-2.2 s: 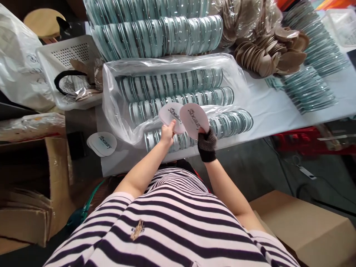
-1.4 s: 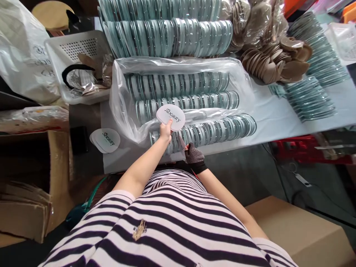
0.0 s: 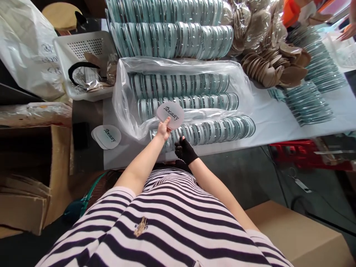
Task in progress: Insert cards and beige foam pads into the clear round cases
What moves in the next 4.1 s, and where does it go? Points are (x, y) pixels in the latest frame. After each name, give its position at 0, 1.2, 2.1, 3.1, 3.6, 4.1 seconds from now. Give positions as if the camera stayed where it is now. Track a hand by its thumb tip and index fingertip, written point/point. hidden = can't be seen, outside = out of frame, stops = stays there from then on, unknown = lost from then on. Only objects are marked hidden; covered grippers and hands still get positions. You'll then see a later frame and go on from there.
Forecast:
stack of white Sbeauty cards: (170, 115) (170, 123) (154, 122) (153, 125) (158, 125) (152, 129)
white oval Sbeauty card: hidden (176, 123) (170, 141) hidden hidden hidden
left hand: (169, 117)/(168, 114) (174, 126)/(173, 126) (153, 122)/(152, 120) (156, 125)/(155, 124) (162, 128)/(161, 127) (156, 129)/(155, 129)
right hand: (183, 135)/(179, 141) (184, 129)/(181, 126) (173, 149)/(173, 143) (172, 142)/(169, 145) (178, 131)/(180, 124) (183, 138)/(185, 133)

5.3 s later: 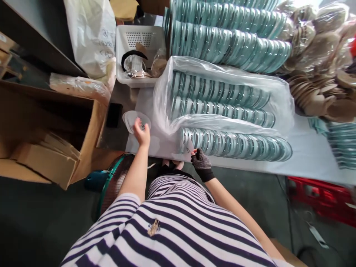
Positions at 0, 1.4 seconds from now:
left hand: (151, 126)/(143, 121) (184, 139)/(178, 130)
right hand: (192, 152)/(192, 153) (238, 155)/(236, 150)

